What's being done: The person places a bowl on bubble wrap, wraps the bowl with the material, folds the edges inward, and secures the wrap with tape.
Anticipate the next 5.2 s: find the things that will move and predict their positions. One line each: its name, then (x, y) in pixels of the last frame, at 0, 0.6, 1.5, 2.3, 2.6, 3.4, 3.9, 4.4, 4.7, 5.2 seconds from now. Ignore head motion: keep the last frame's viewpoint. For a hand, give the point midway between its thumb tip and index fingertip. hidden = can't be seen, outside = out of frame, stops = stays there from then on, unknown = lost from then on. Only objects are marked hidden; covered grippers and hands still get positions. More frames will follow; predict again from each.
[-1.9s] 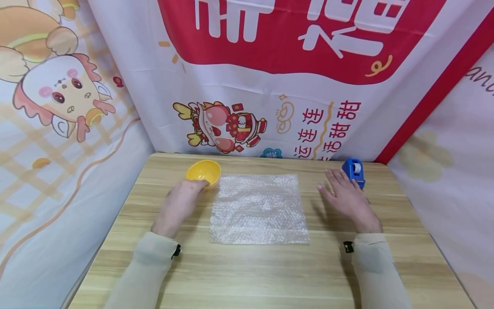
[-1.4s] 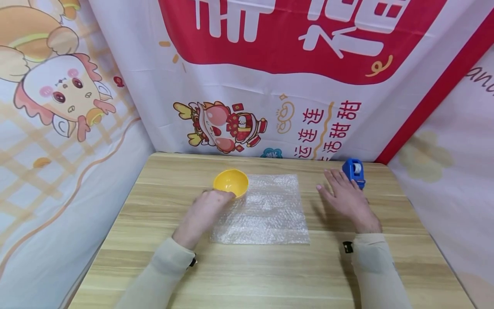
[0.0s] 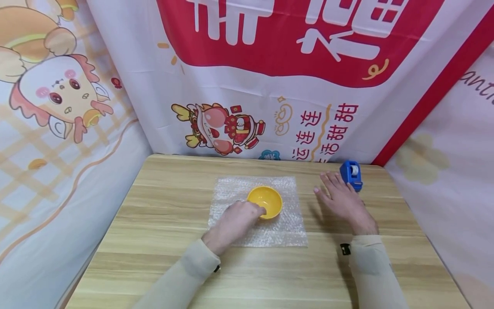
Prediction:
clear bubble wrap sheet: (259, 212) (259, 212) (255, 210) (247, 207) (248, 207) (247, 207) (247, 209) stops
left hand: (257, 217) (241, 205) (234, 216) (226, 212) (226, 212) unknown

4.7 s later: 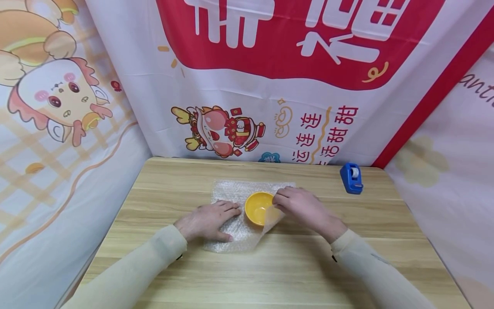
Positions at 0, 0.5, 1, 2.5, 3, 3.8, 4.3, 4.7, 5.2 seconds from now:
right hand: (269, 206) (264, 208) (268, 209) (273, 219) (273, 219) (275, 209) (290, 192) (291, 190) (289, 185)

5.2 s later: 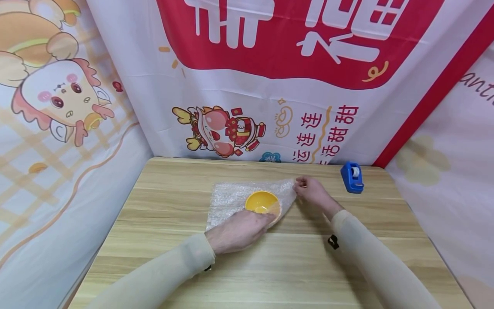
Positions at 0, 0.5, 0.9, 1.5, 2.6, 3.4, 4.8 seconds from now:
left hand: (269, 221) (266, 223) (265, 225) (263, 227) (264, 227) (263, 225) (243, 193)
right hand: (290, 185) (288, 186) (288, 183) (286, 179) (267, 192) (265, 210) (267, 221)

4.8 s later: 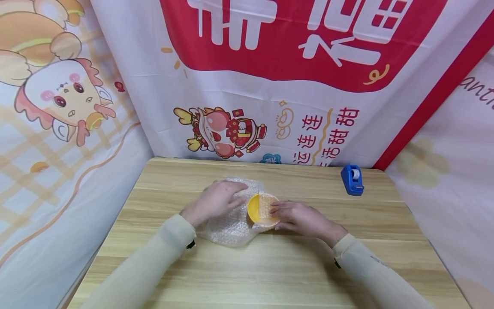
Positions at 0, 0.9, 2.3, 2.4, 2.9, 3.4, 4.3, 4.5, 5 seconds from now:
left hand: (243, 194) (228, 179) (233, 181) (232, 181) (228, 179) (231, 187) (234, 180) (237, 182) (246, 188)

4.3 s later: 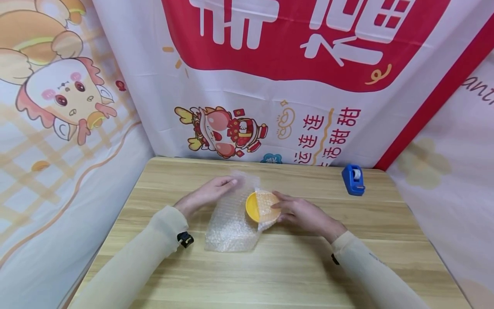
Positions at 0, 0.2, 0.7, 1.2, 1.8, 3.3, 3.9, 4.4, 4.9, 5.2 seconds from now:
yellow bowl: (262, 207) (262, 207) (261, 208) (261, 208) (262, 209) (262, 212) (259, 208) (253, 200) stops
clear bubble wrap sheet: (242, 214) (242, 215) (244, 219) (247, 221) (250, 223) (265, 231) (261, 227) (257, 219) stops
left hand: (235, 180) (238, 182) (247, 188) (252, 200) (257, 208) (254, 221) (249, 217) (247, 210) stops
right hand: (270, 214) (270, 214) (269, 214) (268, 213) (266, 205) (268, 209) (266, 212) (268, 234) (271, 251) (270, 249)

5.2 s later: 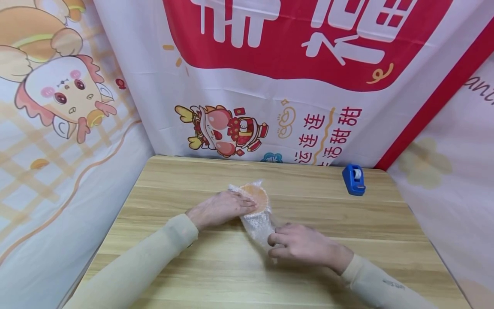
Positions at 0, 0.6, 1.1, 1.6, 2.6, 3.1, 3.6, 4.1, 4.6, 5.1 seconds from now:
yellow bowl: (253, 199) (254, 200) (255, 201) (257, 206) (263, 218) (263, 219) (264, 215) (263, 214) (263, 212) (263, 210)
clear bubble wrap sheet: (256, 217) (256, 210) (255, 207) (256, 210) (264, 219) (264, 219) (263, 216) stops
left hand: (246, 209) (245, 210) (244, 212) (242, 216) (242, 221) (249, 219) (257, 230) (253, 219) stops
right hand: (270, 249) (268, 244) (266, 222) (265, 209) (259, 205) (263, 205) (265, 205) (266, 203) (269, 236) (273, 234)

